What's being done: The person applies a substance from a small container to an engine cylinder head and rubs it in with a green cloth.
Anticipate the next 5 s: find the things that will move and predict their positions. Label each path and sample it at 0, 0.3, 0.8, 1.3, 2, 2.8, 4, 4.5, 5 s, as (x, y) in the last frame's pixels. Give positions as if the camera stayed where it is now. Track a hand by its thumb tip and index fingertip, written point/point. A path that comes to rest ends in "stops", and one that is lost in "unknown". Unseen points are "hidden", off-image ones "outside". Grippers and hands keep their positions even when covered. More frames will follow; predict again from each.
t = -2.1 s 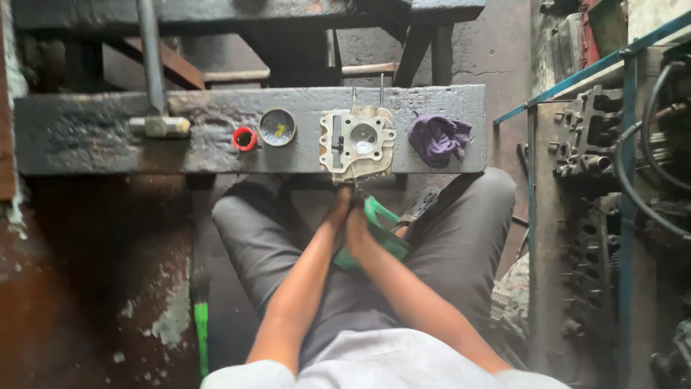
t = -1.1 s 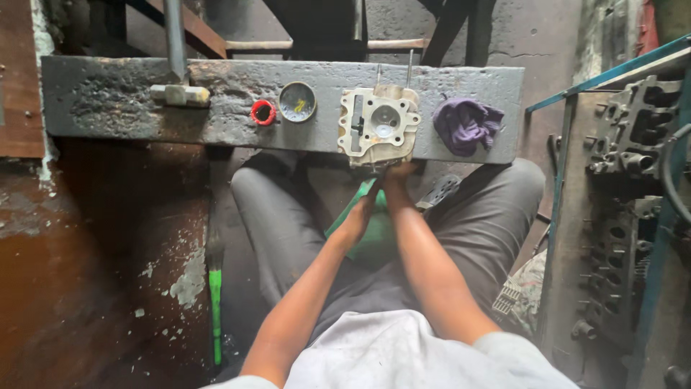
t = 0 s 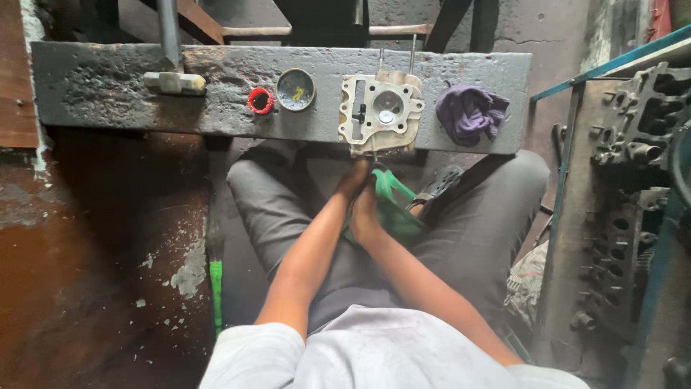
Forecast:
left hand: (369, 165)/(375, 166) (369, 176)/(380, 172) (376, 165)/(383, 166) (372, 161)/(375, 160) (373, 183)/(382, 172) (364, 165)/(370, 163) (323, 133)/(305, 90) (319, 129)/(302, 91) (340, 135)/(318, 101)

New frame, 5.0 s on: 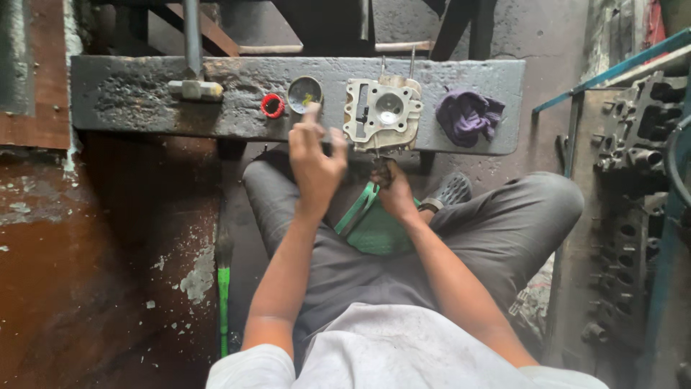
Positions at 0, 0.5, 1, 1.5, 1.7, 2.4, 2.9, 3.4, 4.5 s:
left hand: (341, 136)/(320, 105) (386, 150)/(379, 121) (388, 150)/(381, 119) (390, 150)/(371, 113) (390, 151)/(375, 115) (402, 150)/(383, 109) (495, 163)/(479, 120) (384, 183)/(378, 172) (378, 181)/(384, 181)
right hand: (377, 177)/(379, 165) (378, 176)/(381, 171) (375, 175)/(374, 168) (372, 182)/(374, 167) (375, 179)/(379, 171) (376, 167)/(373, 162) (371, 181)/(375, 170) (384, 177)/(388, 166) (400, 166)/(398, 162)

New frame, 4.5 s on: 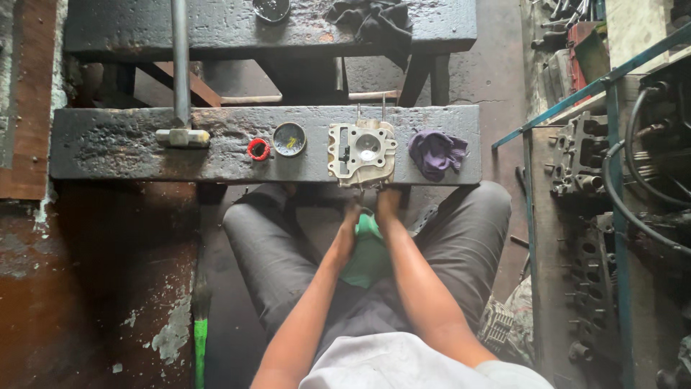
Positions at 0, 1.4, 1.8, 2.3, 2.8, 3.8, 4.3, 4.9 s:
silver engine valve: (367, 155) (371, 164) (364, 159) (363, 166) (373, 163) (376, 168) (368, 164) (365, 164)
black rubber lapping hose: (364, 203) (365, 210) (359, 207) (357, 213) (369, 208) (371, 215) (361, 212) (360, 212)
right hand: (378, 192)/(375, 188) (366, 212)/(365, 210) (365, 209)/(365, 208) (374, 200)/(370, 203) (392, 188)/(386, 189) (390, 196)/(382, 195) (370, 209)/(361, 208) (375, 202)/(365, 200)

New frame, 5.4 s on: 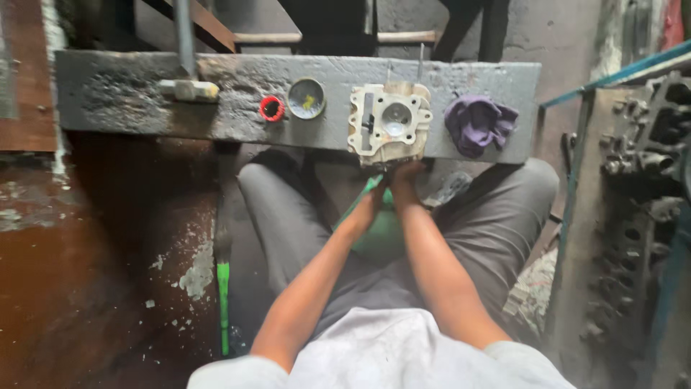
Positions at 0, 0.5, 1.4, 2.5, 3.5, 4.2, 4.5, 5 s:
silver engine valve: (395, 129) (399, 128) (401, 123) (403, 116) (393, 116) stops
left hand: (378, 187)/(385, 177) (379, 189)/(391, 180) (382, 190)/(391, 184) (326, 134)/(309, 102) (401, 170)/(387, 129) (395, 161)/(369, 118) (397, 161)/(380, 121) (407, 173)/(393, 125)
right hand: (409, 159)/(400, 154) (411, 155)/(405, 149) (415, 154)/(416, 149) (386, 183)/(388, 170) (389, 177)/(391, 172) (383, 182)/(385, 167) (388, 173)/(390, 165) (386, 186)/(383, 177)

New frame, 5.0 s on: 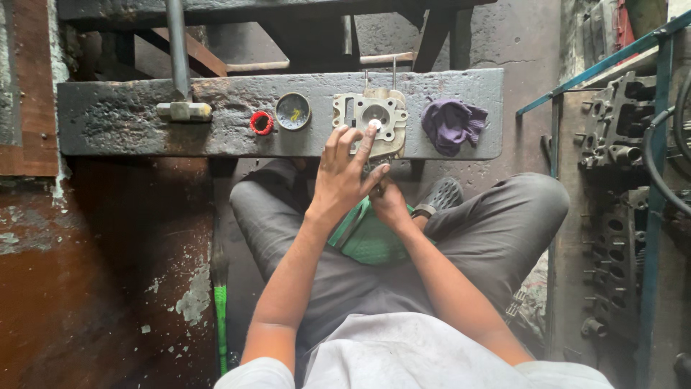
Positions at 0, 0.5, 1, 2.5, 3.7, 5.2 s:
black rubber lapping hose: (379, 186) (374, 177) (374, 176) (376, 172) (374, 185) (377, 181)
left hand: (388, 169)/(371, 125) (457, 167)/(441, 128) (466, 142)/(452, 129) (375, 174)/(382, 166) (369, 180)/(379, 182) (371, 189)/(378, 183)
right hand: (374, 191)/(371, 183) (369, 181)/(374, 172) (363, 188)/(369, 175) (386, 167)/(380, 166) (396, 174)/(380, 174) (403, 160)/(387, 161)

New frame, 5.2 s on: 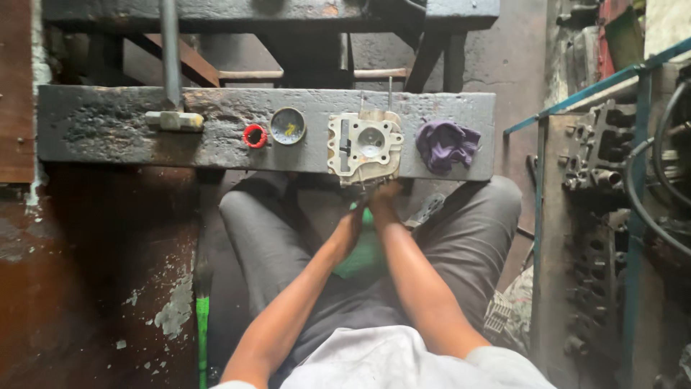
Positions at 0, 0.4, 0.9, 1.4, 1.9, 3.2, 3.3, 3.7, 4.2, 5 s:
left hand: (359, 210)/(366, 203) (362, 213)/(371, 201) (359, 214)/(369, 207) (360, 202)/(365, 200) (357, 197)/(361, 198) (299, 168)/(281, 138) (300, 168)/(284, 139) (300, 169)/(286, 140) (300, 165)/(281, 134) (364, 187)/(360, 153)
right hand: (390, 180)/(374, 180) (390, 184)/(374, 185) (390, 189)/(373, 188) (380, 197)/(364, 197) (376, 197)/(363, 198) (395, 205)/(392, 202) (400, 207)/(398, 203) (369, 208)/(370, 189) (366, 214)/(365, 200) (364, 209)/(367, 200)

